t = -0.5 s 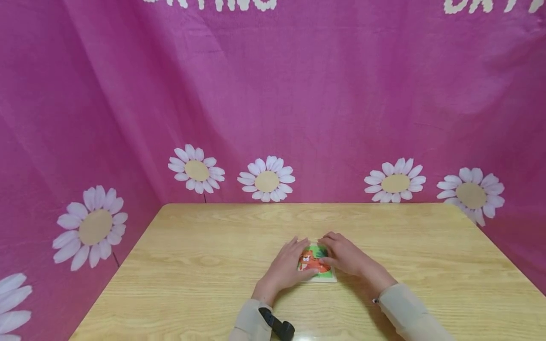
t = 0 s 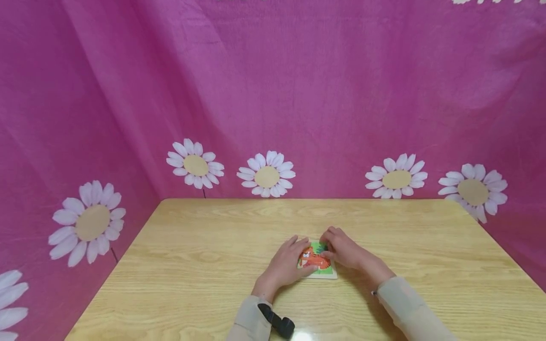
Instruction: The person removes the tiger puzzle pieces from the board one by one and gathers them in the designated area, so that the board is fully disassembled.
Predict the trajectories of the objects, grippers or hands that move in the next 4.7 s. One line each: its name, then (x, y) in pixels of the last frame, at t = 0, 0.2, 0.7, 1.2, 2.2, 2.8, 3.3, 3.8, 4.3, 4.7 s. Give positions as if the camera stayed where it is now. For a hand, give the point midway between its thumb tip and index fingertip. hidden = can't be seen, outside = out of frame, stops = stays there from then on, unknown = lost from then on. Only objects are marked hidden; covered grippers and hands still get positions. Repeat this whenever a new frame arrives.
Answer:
green corner puzzle piece with dark leaves: (323, 247) (323, 247) (321, 247) (321, 246) (321, 244) (321, 246) (323, 246) (328, 245) (333, 245) (337, 245)
right hand: (322, 245) (322, 244) (321, 243) (322, 243) (322, 241) (325, 238) (326, 237) (331, 237) (336, 237) (340, 238)

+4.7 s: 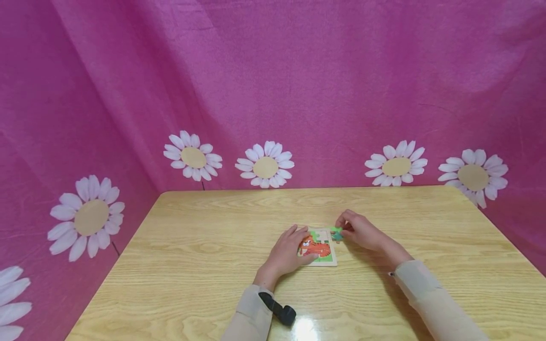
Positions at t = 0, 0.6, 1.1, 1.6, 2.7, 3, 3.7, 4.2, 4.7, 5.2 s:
green corner puzzle piece with dark leaves: (337, 235) (344, 235) stops
right hand: (340, 227) (346, 227) (350, 227) (350, 228) (348, 229) (343, 231) (329, 237) (323, 241) stops

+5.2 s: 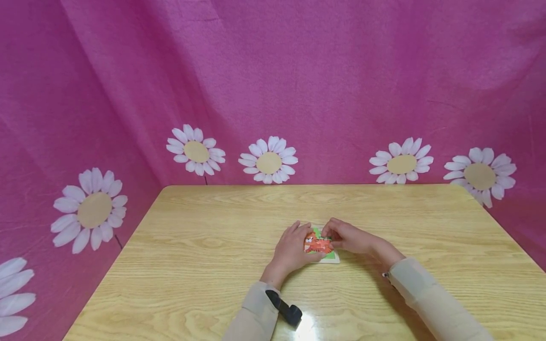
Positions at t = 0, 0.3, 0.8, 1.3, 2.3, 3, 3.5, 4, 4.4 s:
orange puzzle piece with tiger's back: (326, 242) (326, 242) (326, 244) (326, 242) (341, 237) (353, 235) (361, 235) (366, 234) (367, 234)
right hand: (327, 238) (327, 237) (328, 235) (328, 233) (343, 231) (355, 228) (362, 228) (368, 226) (369, 227)

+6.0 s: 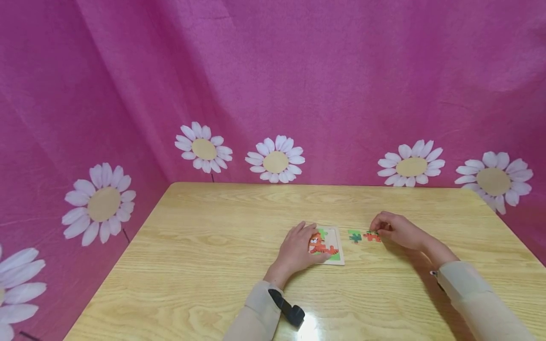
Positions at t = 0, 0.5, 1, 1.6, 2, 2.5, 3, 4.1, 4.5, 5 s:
orange and green corner puzzle piece with tiger's hind legs: (334, 254) (334, 254) (334, 254) (332, 253) (332, 253) (333, 253) (334, 253) (351, 246) (360, 245) (370, 242)
right hand: (373, 228) (363, 232) (342, 242) (333, 249) (333, 248) (335, 246) (335, 244) (353, 237) (362, 235) (370, 234)

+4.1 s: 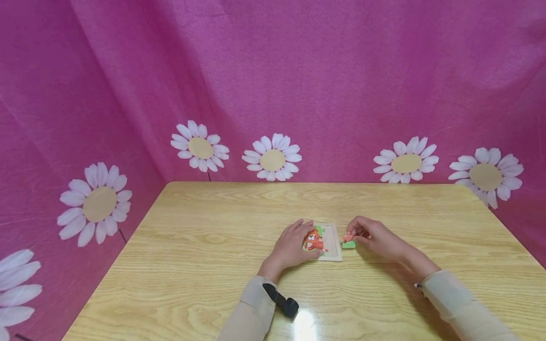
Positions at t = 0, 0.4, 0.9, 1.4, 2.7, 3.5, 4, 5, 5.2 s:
orange and green corner puzzle piece with tiger's hind legs: (348, 242) (357, 241) (367, 239) (375, 237) (390, 234) stops
right hand: (350, 233) (358, 231) (367, 230) (375, 228) (390, 226) (388, 225) (386, 226) (383, 224) (378, 224)

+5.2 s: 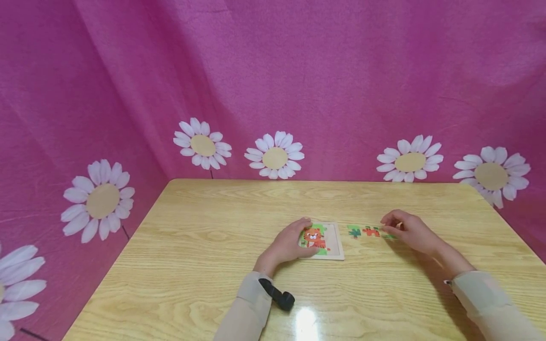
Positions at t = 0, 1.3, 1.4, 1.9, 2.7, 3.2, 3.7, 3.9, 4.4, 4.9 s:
green and orange puzzle piece with tiger's ear: (319, 228) (319, 228) (319, 228) (317, 229) (317, 229) (316, 228) (316, 229) (317, 228) (325, 231) (335, 236)
right hand: (381, 224) (329, 226) (326, 226) (322, 226) (320, 226) (322, 224) (323, 223) (324, 222) (331, 224) (341, 229)

